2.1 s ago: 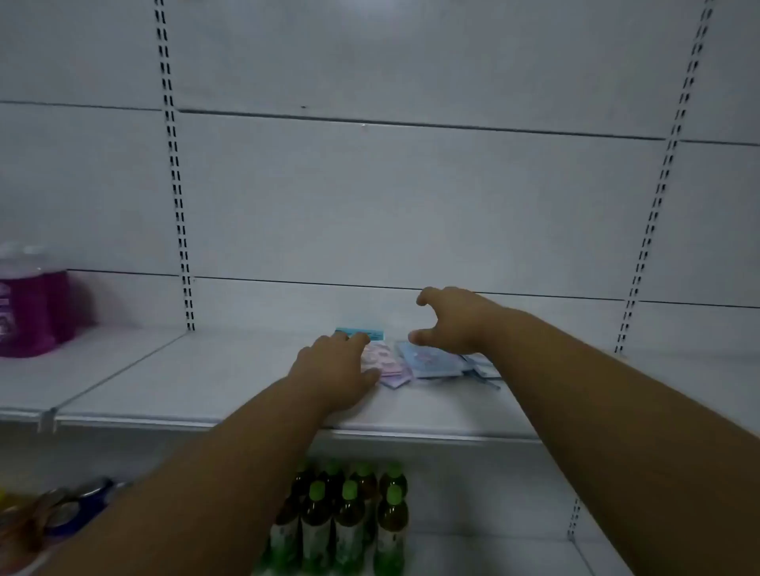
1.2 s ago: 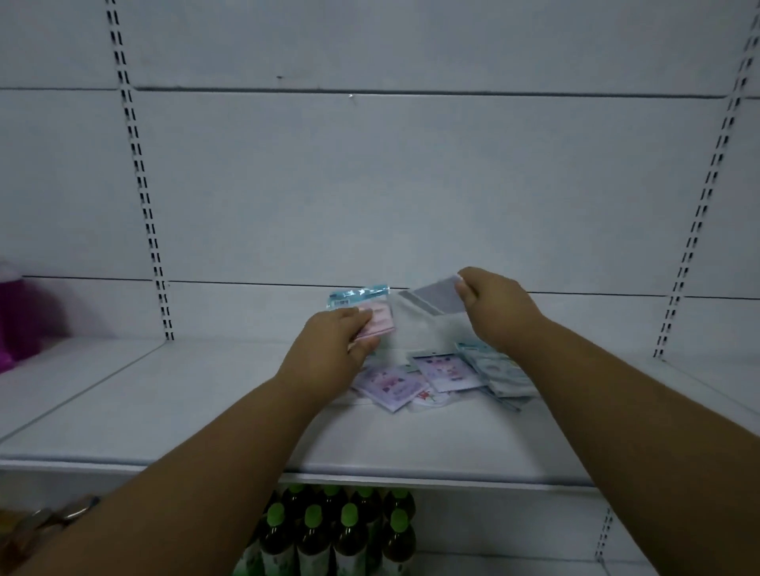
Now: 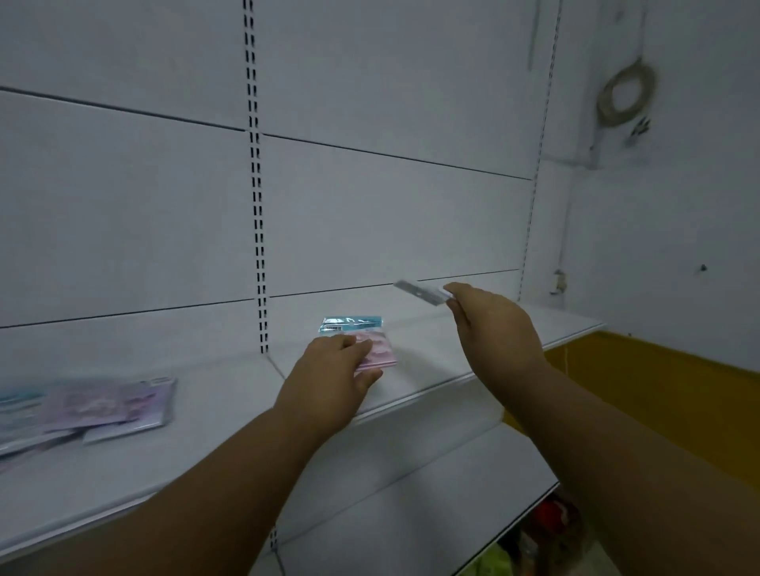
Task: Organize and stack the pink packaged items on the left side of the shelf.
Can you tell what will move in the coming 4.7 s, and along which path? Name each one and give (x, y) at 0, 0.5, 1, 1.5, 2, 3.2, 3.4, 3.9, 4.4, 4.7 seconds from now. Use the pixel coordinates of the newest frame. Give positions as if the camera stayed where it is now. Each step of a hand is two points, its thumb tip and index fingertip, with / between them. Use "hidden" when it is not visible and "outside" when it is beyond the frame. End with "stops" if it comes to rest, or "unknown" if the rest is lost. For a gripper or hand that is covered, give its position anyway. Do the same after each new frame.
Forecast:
small light blue packet: (423, 291) (417, 293) (409, 335) (420, 344) (437, 343) stops
small purple cartoon packet: outside outside outside outside outside outside outside outside (39, 365) (362, 341)
small purple cartoon packet: hidden hidden hidden hidden hidden outside outside outside (98, 281) (396, 275)
left hand: (378, 367)/(370, 342) (382, 342)/(372, 331) (395, 360)/(376, 357) (391, 357)/(384, 362) (260, 413)/(238, 388) outside outside outside (0, 410)/(21, 371) (347, 364)/(355, 342)
right hand: (453, 299)/(448, 300) (445, 299)/(438, 299) (439, 331)/(434, 334) (439, 332)/(461, 332) (298, 345)/(287, 321) outside outside outside (184, 325)/(169, 300) (434, 320)/(430, 296)

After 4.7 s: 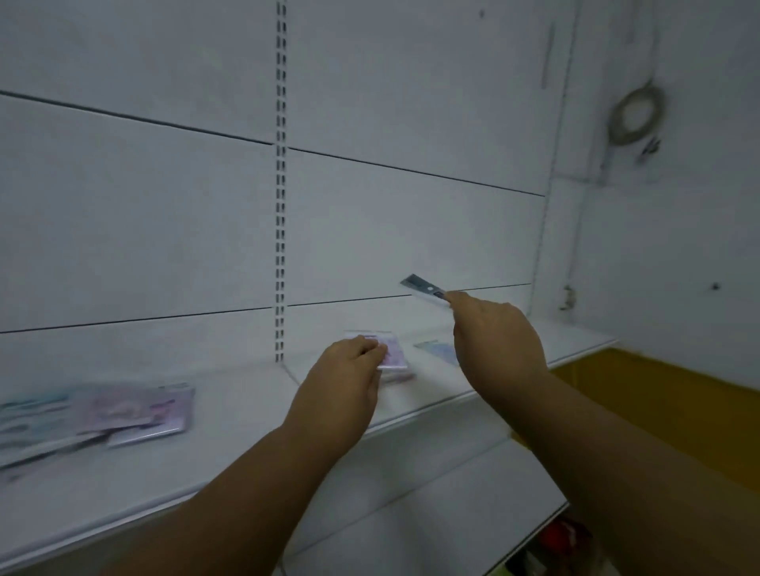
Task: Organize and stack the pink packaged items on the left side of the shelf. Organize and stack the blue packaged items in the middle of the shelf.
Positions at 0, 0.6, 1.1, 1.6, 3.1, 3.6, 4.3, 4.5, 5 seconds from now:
small purple cartoon packet: (387, 352) (470, 336) (468, 345) (467, 358) hidden hidden hidden hidden hidden
small purple cartoon packet: (424, 287) (483, 299) (446, 317) (444, 349) hidden hidden (441, 351) stops
blue-grey packet with blue header: (33, 422) (33, 422) (33, 422) (33, 422) (33, 422) (48, 425) (45, 401) (66, 363) (318, 319)
lilac packet with cat picture: (119, 406) (119, 406) (119, 406) (119, 406) (119, 406) (126, 412) (111, 333) (129, 289) (375, 279)
left hand: (373, 373)/(380, 353) (463, 338)/(466, 331) (462, 347)/(459, 351) (436, 338)/(432, 337) outside (50, 415)/outside (21, 398)/(11, 404) (48, 370)/(31, 379) (298, 336)/(294, 333)
right hand: (458, 333)/(455, 308) (510, 306)/(505, 302) (476, 314)/(467, 310) (462, 326)/(470, 340) (33, 366)/(52, 326) (69, 392)/(115, 393) (117, 314)/(120, 325) (137, 278)/(132, 286) (388, 269)/(382, 276)

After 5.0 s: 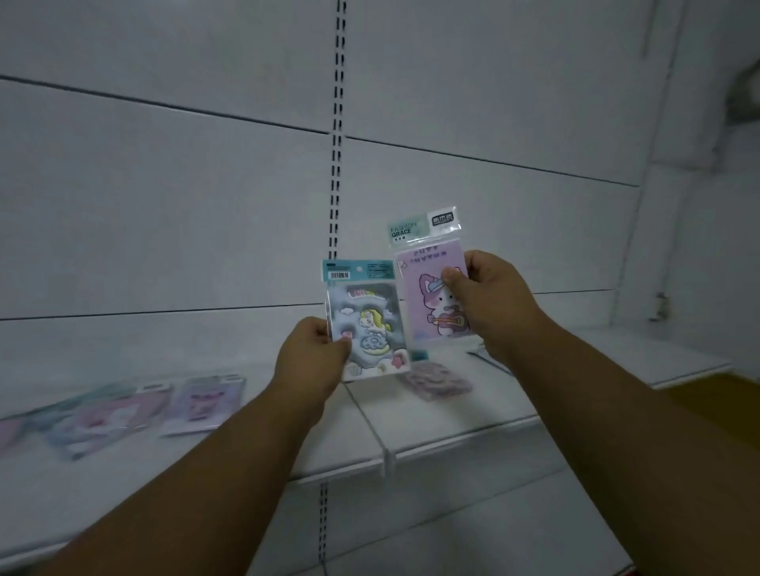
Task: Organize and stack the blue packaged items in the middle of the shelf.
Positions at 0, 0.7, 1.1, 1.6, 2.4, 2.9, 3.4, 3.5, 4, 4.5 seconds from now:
blue-grey packet with blue header: (366, 321) (431, 365) (420, 370) stops
lilac packet with cat picture: (431, 279) (492, 312) (511, 318) (522, 347) hidden hidden hidden hidden (415, 351) hidden
pink heart-shaped bear packet: hidden hidden hidden hidden hidden (134, 406) (143, 409) (142, 409) (156, 357) (357, 344)
small purple cartoon packet: (204, 404) (204, 404) (204, 404) (204, 404) (204, 404) (204, 404) (208, 414) (207, 414) (220, 336) (426, 312)
left hand: (345, 338)/(341, 334) (421, 368)/(409, 370) (473, 312)/(474, 319) (484, 337)/(481, 343) (294, 387)/(274, 387) (109, 419)/(92, 414) (129, 412)/(91, 404) (124, 411)/(95, 402) (140, 367)/(146, 356) (349, 353)/(350, 327)
right hand: (447, 269)/(439, 276) (496, 302)/(495, 313) (506, 310)/(500, 314) (515, 345)/(535, 342) (328, 328)/(323, 295) (160, 364)/(177, 336) (170, 398)/(212, 382) (171, 401)/(214, 401) (231, 319)/(250, 295) (434, 298)/(452, 238)

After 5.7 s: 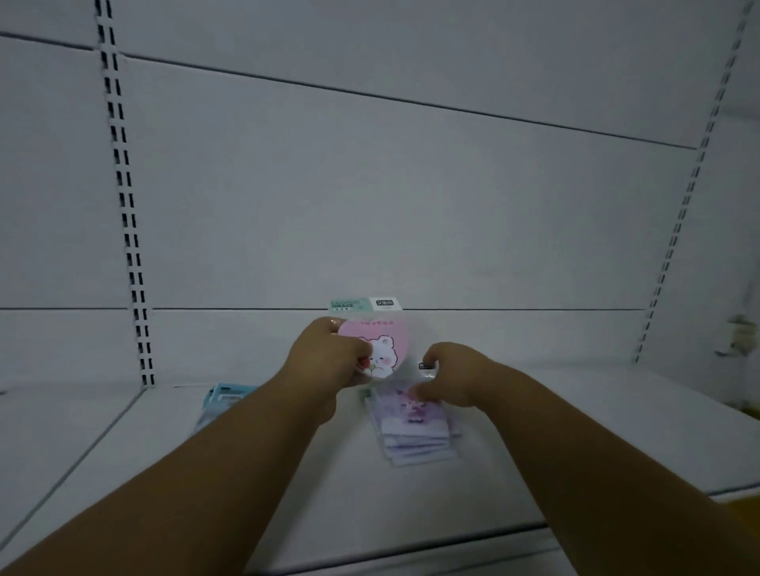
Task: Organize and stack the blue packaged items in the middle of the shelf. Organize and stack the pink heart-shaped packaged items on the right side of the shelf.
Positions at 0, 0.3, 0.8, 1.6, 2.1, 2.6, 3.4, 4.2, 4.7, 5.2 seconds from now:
pink heart-shaped bear packet: (373, 342) (446, 349) (544, 396) (566, 410) stops
pink heart-shaped bear packet: outside outside outside outside outside outside outside outside outside (141, 322)
blue-grey packet with blue header: outside outside outside outside outside outside outside outside (77, 343) (283, 381)
left hand: (363, 353)/(365, 337) (430, 355)/(414, 338) (509, 403)/(494, 389) (439, 365)/(417, 341) outside outside outside outside outside (128, 326)/(113, 325)
right hand: (410, 391)/(424, 364) (463, 318)/(454, 339) (523, 372)/(540, 377) (460, 335)/(463, 304) outside outside outside outside (63, 351)/(107, 330) (296, 376)/(308, 377)

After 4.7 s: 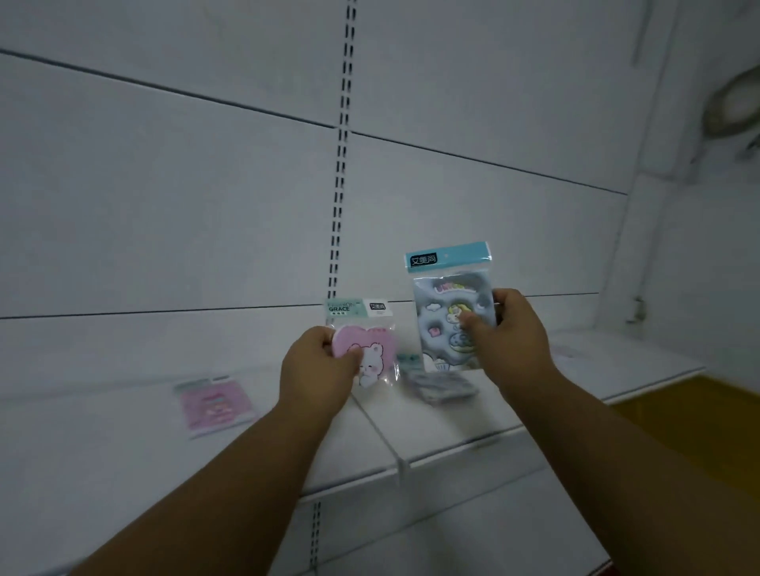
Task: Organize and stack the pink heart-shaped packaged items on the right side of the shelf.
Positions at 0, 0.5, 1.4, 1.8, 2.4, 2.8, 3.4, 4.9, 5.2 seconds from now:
pink heart-shaped bear packet: (365, 348) (394, 306) (511, 318) (581, 323) (553, 353) hidden hidden hidden hidden
blue-grey packet with blue header: (452, 309) (463, 340) (410, 373) stops
bright pink cartoon packet: (215, 404) (215, 404) (215, 404) (215, 404) (215, 404) (215, 404) (215, 404) outside outside
left hand: (356, 349)/(348, 346) (395, 309)/(388, 308) (510, 319)/(502, 318) (587, 333)/(566, 321) (555, 348)/(535, 340) (525, 328)/(508, 314) (193, 478)/(149, 451) outside outside
right hand: (462, 311)/(477, 301) (482, 333)/(482, 335) (531, 294)/(532, 301) (592, 302)/(596, 306) (551, 332)/(562, 328) (523, 298)/(521, 290) (198, 357)/(200, 324) outside/(2, 290) outside/(48, 274)

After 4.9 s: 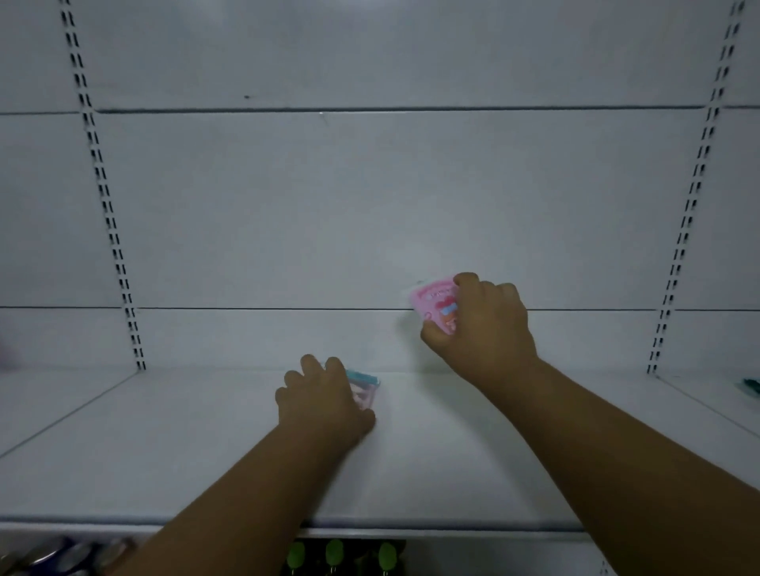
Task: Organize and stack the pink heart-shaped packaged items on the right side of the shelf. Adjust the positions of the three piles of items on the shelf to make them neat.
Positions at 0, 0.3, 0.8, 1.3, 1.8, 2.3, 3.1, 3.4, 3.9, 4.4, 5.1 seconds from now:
pink packet with blue header: (360, 391) (388, 361) (745, 370) outside outside outside outside outside outside outside outside
bright pink cartoon packet: (436, 304) (465, 302) outside outside outside outside outside stops
left hand: (373, 407)/(333, 374) (398, 375)/(363, 350) (685, 349)/(686, 353) outside outside outside outside outside outside outside outside
right hand: (431, 320)/(458, 290) (453, 316)/(483, 278) outside outside outside outside outside outside outside outside outside

